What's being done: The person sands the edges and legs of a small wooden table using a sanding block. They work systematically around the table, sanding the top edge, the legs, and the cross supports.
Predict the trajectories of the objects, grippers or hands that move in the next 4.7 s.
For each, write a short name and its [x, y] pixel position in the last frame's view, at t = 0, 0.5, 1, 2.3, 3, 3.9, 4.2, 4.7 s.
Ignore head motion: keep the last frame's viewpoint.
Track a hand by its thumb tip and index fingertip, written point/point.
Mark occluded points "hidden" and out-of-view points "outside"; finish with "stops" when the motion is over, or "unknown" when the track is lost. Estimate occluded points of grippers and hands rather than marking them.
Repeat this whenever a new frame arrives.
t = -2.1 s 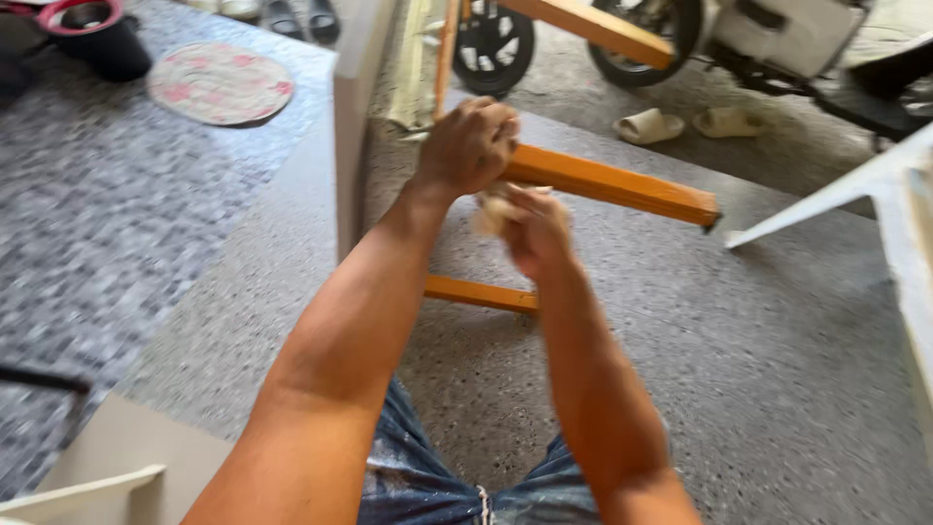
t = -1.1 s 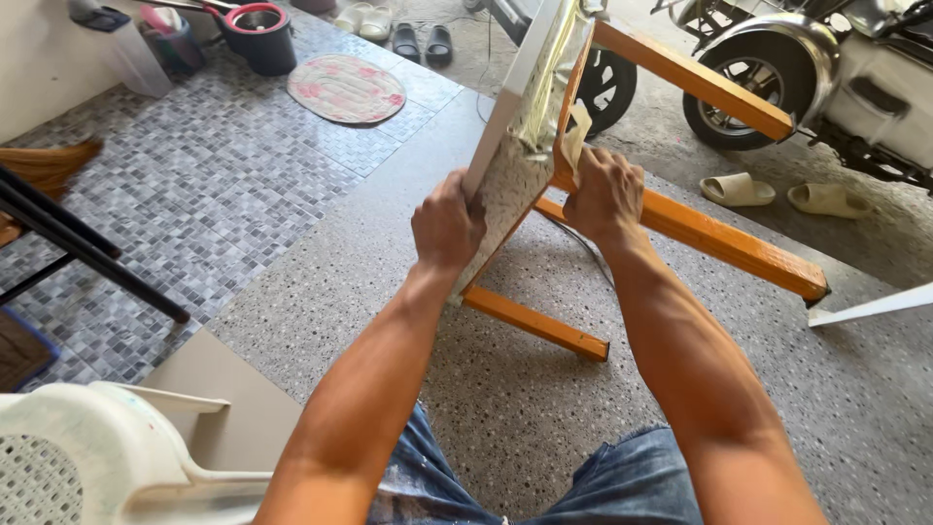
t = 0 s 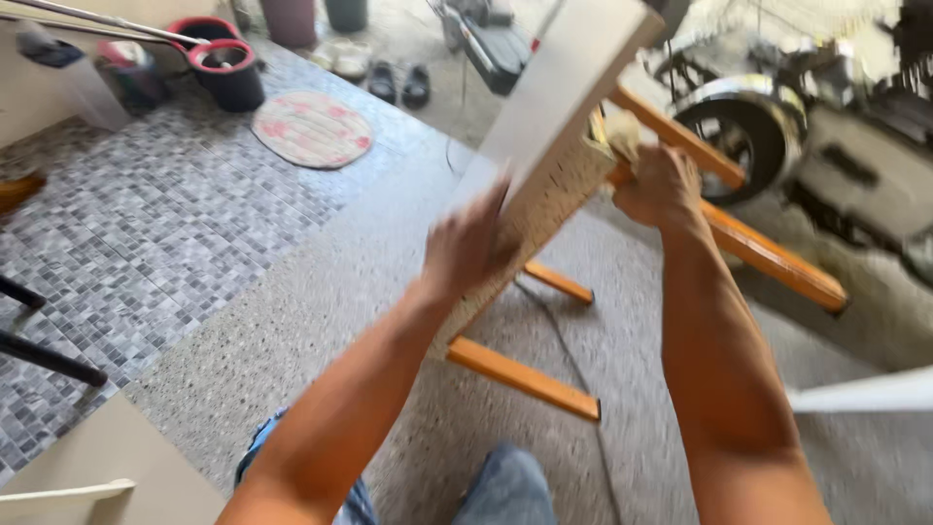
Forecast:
small table with white top and orange legs: [539, 204] [545, 199] [546, 164] [555, 170] [539, 209] [538, 224] [544, 210] [549, 198]
cream-colored cloth: [621, 134] [635, 102] [555, 197] outside [581, 70] [535, 130] [602, 143] [611, 157]
left hand: [501, 243]/[495, 184] [476, 261]/[477, 219] [506, 205]/[507, 184] [510, 206]/[510, 182] [513, 202]/[512, 181] [512, 214]/[513, 173] stops
right hand: [621, 183]/[630, 169] [648, 149]/[646, 137] [529, 189]/[553, 162] [620, 7]/outside [552, 107]/[572, 75] [571, 165]/[570, 146] [625, 165]/[607, 131] [631, 156]/[637, 124]

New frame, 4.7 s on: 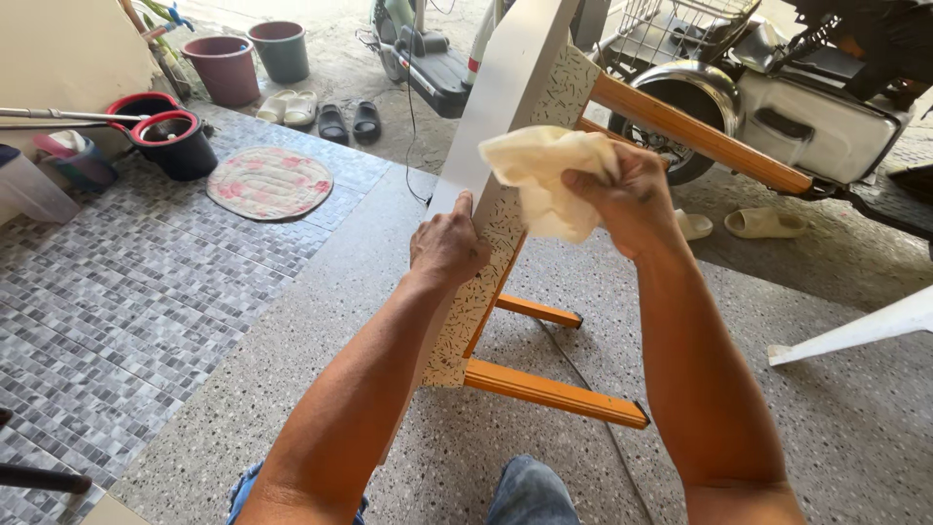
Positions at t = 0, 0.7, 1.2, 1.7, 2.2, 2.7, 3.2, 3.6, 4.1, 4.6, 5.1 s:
small table with white top and orange legs: [503, 219] [509, 199] [506, 207] [499, 204] [502, 199] [506, 201] [498, 217] [503, 218] [506, 211] [503, 217] [512, 216]
cream-colored cloth: [551, 175] [597, 68] [558, 125] [544, 153] [539, 188] [492, 273] [501, 261] [499, 266] [499, 245] [493, 271] [502, 298]
left hand: [470, 236]/[468, 202] [467, 228]/[464, 193] [487, 228]/[470, 203] [488, 225]/[469, 202] [488, 225]/[470, 204] [491, 223]/[468, 202] [475, 248]/[457, 213] [476, 250]/[456, 215] [478, 250]/[451, 208] [473, 257]/[458, 199] [493, 242]/[464, 194]
right hand: [570, 172]/[571, 138] [537, 133]/[527, 105] [522, 187]/[525, 151] [513, 197]/[521, 160] [494, 237]/[513, 197] [458, 304]/[453, 269] [471, 308]/[464, 270] [473, 297]/[466, 263] [469, 296]/[464, 257] [460, 325]/[455, 294] [495, 309]/[491, 295]

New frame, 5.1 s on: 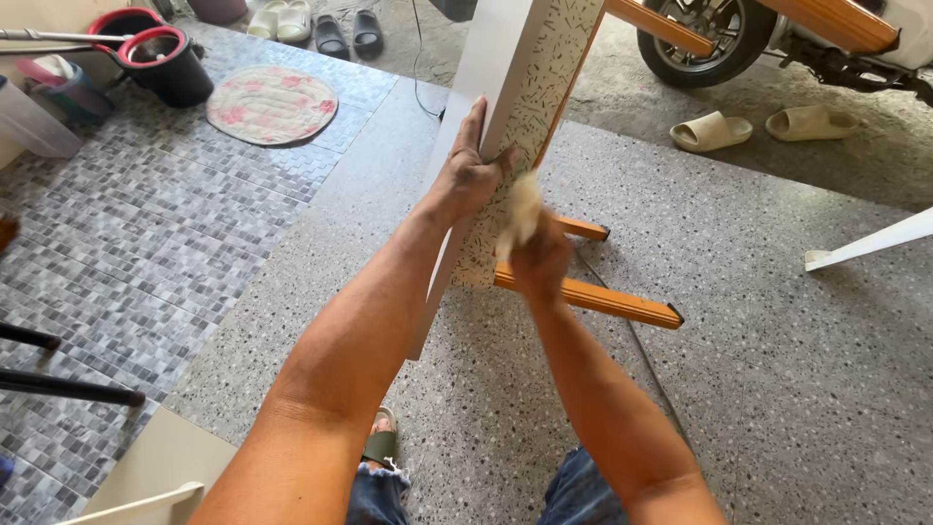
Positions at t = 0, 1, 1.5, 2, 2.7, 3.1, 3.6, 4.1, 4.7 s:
small table with white top and orange legs: [532, 117] [518, 134] [527, 138] [514, 135] [505, 141] [502, 143] [500, 148] stops
cream-colored cloth: [522, 209] [453, 285] [462, 288] [536, 237] [543, 258] [600, 276] [594, 271] [594, 271] [642, 289]
left hand: [512, 147]/[477, 94] [512, 167]/[472, 111] [505, 162]/[481, 97] [472, 207]/[457, 146] [471, 187]/[456, 127] [464, 180]/[453, 124] [467, 175]/[458, 118] stops
right hand: [515, 220]/[511, 207] [439, 323]/[417, 304] [444, 336]/[423, 324] [527, 260]/[519, 249] [512, 272]/[505, 253] [567, 280]/[561, 260] [557, 291]/[560, 261] [560, 290]/[561, 260] [585, 310]/[617, 270]

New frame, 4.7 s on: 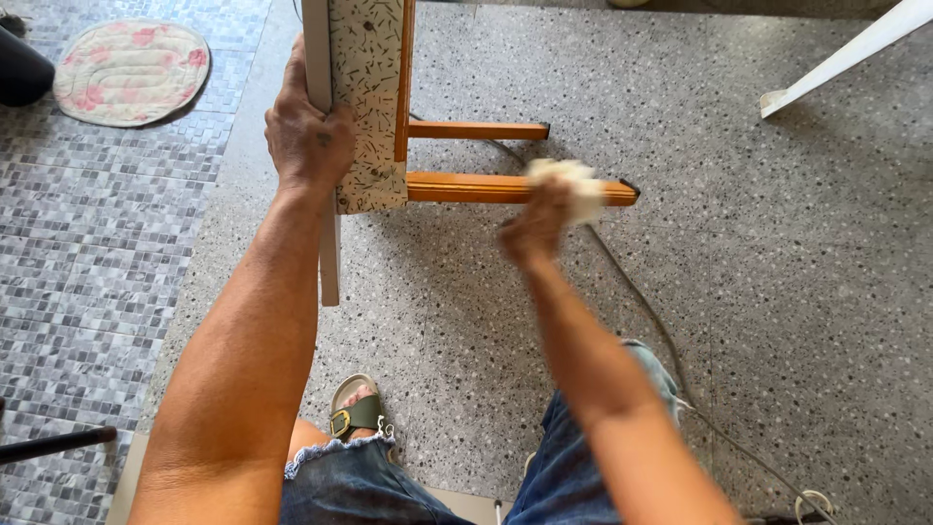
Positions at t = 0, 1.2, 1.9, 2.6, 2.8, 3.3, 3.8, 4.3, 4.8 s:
cream-colored cloth: [571, 187] [505, 179] [573, 180] [604, 179] [513, 177] [481, 155] [415, 165] [438, 171] [516, 171]
right hand: [519, 224]/[542, 173] [498, 226]/[493, 182] [544, 219]/[538, 178] [562, 213]/[561, 183] [481, 199]/[475, 175] [499, 162]/[514, 118] [425, 180]/[424, 173] [449, 181]/[448, 173] [498, 199]/[496, 173]

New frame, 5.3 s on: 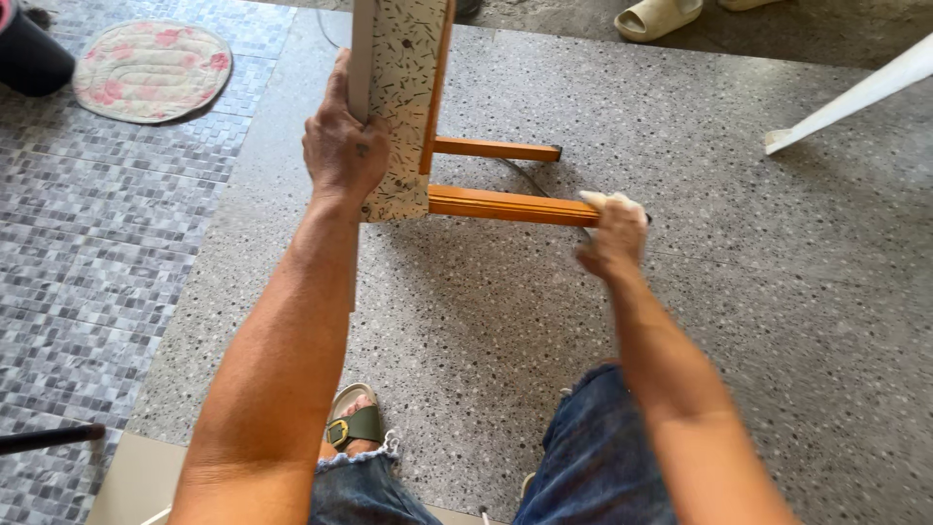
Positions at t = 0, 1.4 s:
cream-colored cloth: [609, 201] [479, 188]
right hand: [579, 238]/[588, 198] [494, 244]/[495, 191]

